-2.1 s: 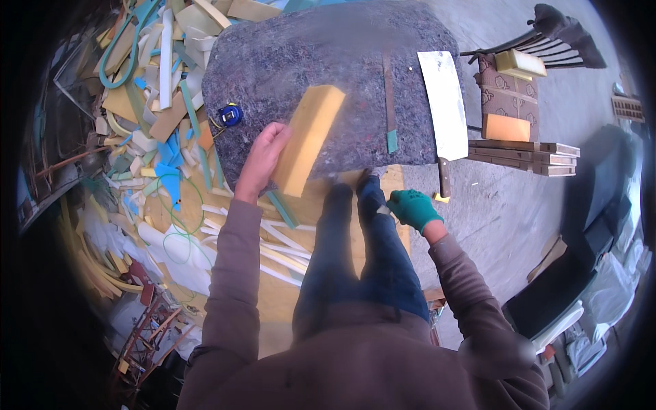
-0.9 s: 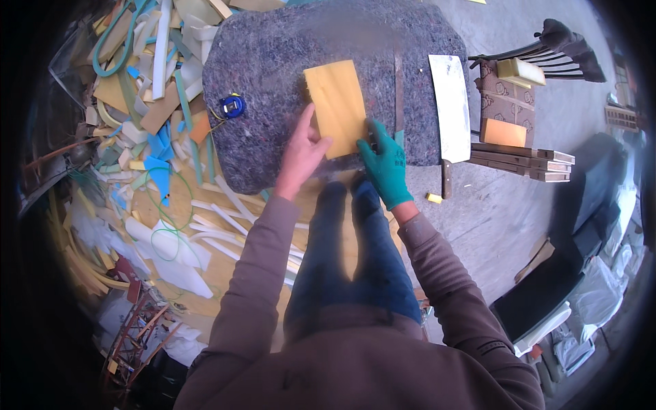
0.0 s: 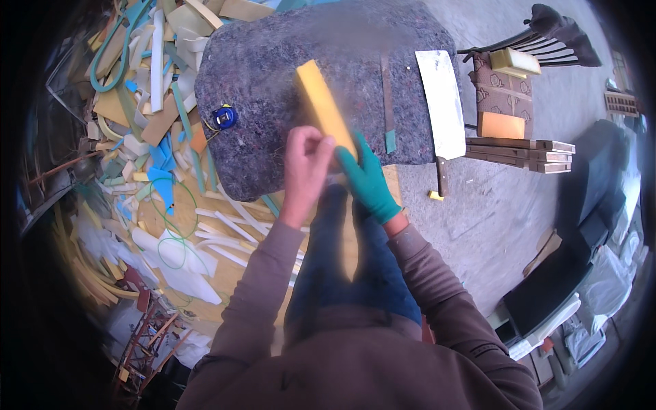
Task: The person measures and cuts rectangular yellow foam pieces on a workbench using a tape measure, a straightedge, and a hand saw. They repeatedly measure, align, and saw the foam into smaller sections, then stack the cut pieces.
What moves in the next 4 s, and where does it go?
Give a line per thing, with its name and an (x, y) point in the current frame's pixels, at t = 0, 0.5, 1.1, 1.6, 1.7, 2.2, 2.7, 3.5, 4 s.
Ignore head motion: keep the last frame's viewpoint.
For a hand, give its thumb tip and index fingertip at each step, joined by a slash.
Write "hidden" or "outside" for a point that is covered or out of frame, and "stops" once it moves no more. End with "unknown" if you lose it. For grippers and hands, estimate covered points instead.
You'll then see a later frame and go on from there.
yellow foam block: (325, 111) (340, 112) (340, 112) (340, 112) (340, 112) (340, 112) (339, 113) (333, 113) (334, 113)
large cleaver with wooden handle: (442, 114) (442, 114) (442, 114) (441, 113) (442, 113) (429, 118) (363, 110) (363, 120) (359, 106)
left hand: (330, 143)/(321, 137) (324, 132)/(316, 120) (310, 124)/(295, 109) (305, 122)/(297, 111) (308, 122)/(300, 113) (321, 120)/(315, 123) (350, 127)/(344, 79) (357, 134)/(340, 87) (362, 136)/(343, 87)
right hand: (336, 156)/(342, 136) (409, 157)/(417, 145) (421, 165)/(446, 148) (436, 173)/(454, 147) (439, 175)/(454, 148) (426, 196)/(429, 177) (379, 188)/(384, 167) (376, 198)/(382, 176) (368, 180)/(376, 162)

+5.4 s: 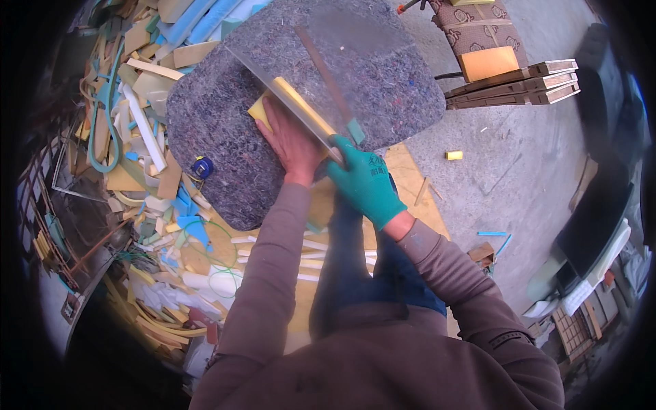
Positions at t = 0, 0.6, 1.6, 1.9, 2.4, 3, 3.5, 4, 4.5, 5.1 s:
large cleaver with wooden handle: (287, 104) (300, 115) (289, 103) (308, 123) (395, 95) (382, 67) stops
saw blade with green grip: (330, 84) (330, 84) (330, 84) (330, 84) (330, 84) (332, 85) (319, 98) (308, 115) (313, 118) (306, 116)
left hand: (320, 123)/(287, 94) (321, 122)/(290, 92) (317, 121)/(291, 93) (315, 121)/(285, 92) (308, 115)/(284, 90) (312, 116)/(285, 91) stops
right hand: (328, 163)/(333, 141) (346, 179)/(348, 154) (331, 164)/(335, 147) (354, 190)/(357, 163) (417, 174)/(427, 151) (357, 125)/(357, 106) (356, 149)/(357, 136) (357, 155)/(355, 142) (361, 162)/(361, 150) (346, 148)/(340, 141)

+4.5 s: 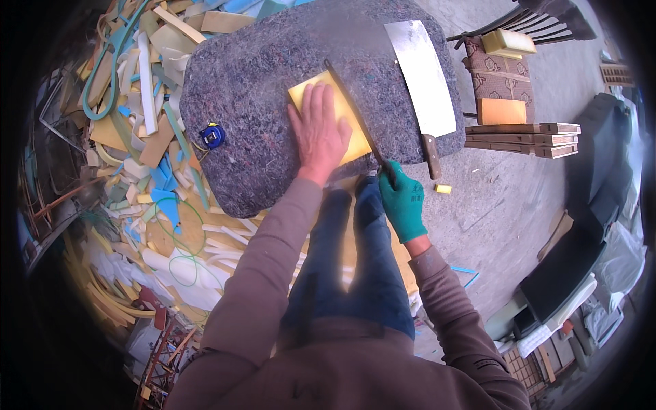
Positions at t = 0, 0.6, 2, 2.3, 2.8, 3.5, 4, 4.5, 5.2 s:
saw blade with green grip: (359, 117) (347, 113) (352, 123) (345, 110) (347, 115) (364, 131) (362, 137) (359, 131) (359, 124)
right hand: (382, 172)/(383, 161) (368, 156)/(364, 148) (367, 179)/(368, 172) (362, 168)/(363, 163) (365, 176)/(365, 166) (374, 201)/(374, 191) (373, 197)/(374, 186) (366, 187)/(369, 176) (367, 175)/(367, 173)

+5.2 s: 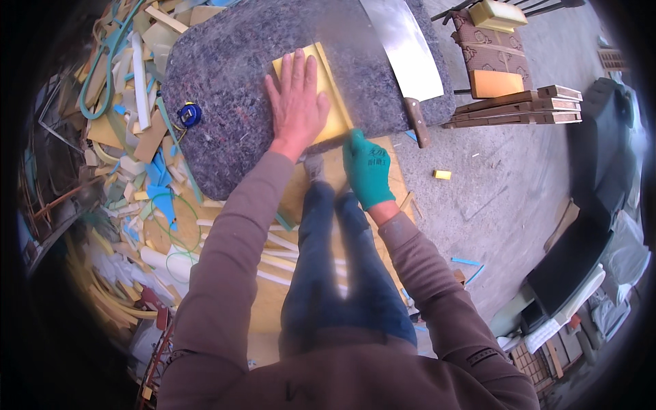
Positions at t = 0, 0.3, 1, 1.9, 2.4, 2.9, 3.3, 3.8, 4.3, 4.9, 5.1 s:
saw blade with green grip: (333, 90) (337, 100) (335, 93) (343, 116) (333, 99) (328, 95) (353, 180) (351, 182) (349, 183) (384, 122) (373, 110)
thin yellow foam strip: hidden hidden hidden hidden hidden hidden (326, 91) (344, 86) outside hidden hidden
right hand: (350, 150)/(350, 147) (353, 158)/(355, 155) (352, 152)/(351, 149) (356, 165)/(356, 165) (351, 163)/(350, 157) (346, 161)/(348, 162) (370, 231)/(371, 225) (348, 233)/(349, 225) (357, 233)/(360, 222) (376, 188)/(369, 182) (367, 177)/(360, 171)

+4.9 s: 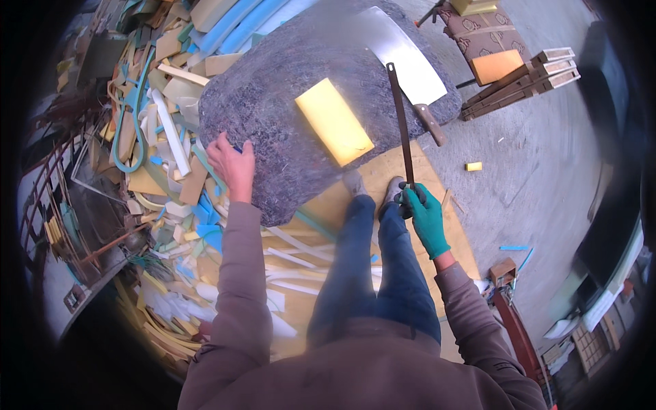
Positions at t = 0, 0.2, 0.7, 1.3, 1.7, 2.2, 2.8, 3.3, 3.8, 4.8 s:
saw blade with green grip: (403, 131) (390, 123) (348, 89) (427, 80) (403, 97) (395, 119) (379, 96) (337, 22) (362, 60) (360, 118)
blue tape measure: (235, 153) (237, 153) (305, 177) (300, 194) (287, 180) (284, 186) (295, 108) (331, 187) (304, 158) (257, 163)
left hand: (246, 140)/(229, 133) (246, 150)/(233, 143) (309, 171)/(311, 159) (317, 191)/(316, 188) (298, 176)/(297, 176) (296, 182)/(294, 180) (301, 103)/(303, 104) (332, 176)/(340, 174) (313, 153)/(319, 152) (268, 160)/(268, 158)
right hand: (408, 191)/(401, 187) (398, 183)/(391, 179) (352, 161)/(343, 157) (415, 133)/(402, 125) (406, 157)/(398, 156) (402, 180)/(394, 177) (372, 155)/(365, 150) (346, 59)/(338, 50) (364, 119)/(357, 121) (376, 167)/(374, 161)

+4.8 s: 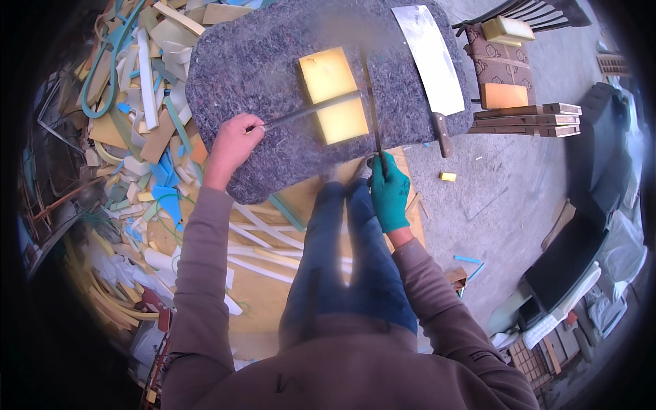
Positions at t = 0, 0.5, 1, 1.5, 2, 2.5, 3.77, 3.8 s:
saw blade with green grip: (372, 108) (363, 107) (354, 109) stops
blue tape measure: (248, 130) (238, 131) (237, 131) (238, 129) (239, 130) (239, 130) (226, 125) (228, 123)
left hand: (260, 129)/(259, 126) (249, 131)/(250, 128) (250, 131)/(249, 127) (248, 130)/(249, 125) (249, 131)/(249, 126) (250, 131)/(249, 127) (238, 118)/(232, 115) (240, 116)/(231, 111)
right hand: (376, 162)/(374, 155) (368, 162)/(371, 152) (361, 160)/(367, 150) stops

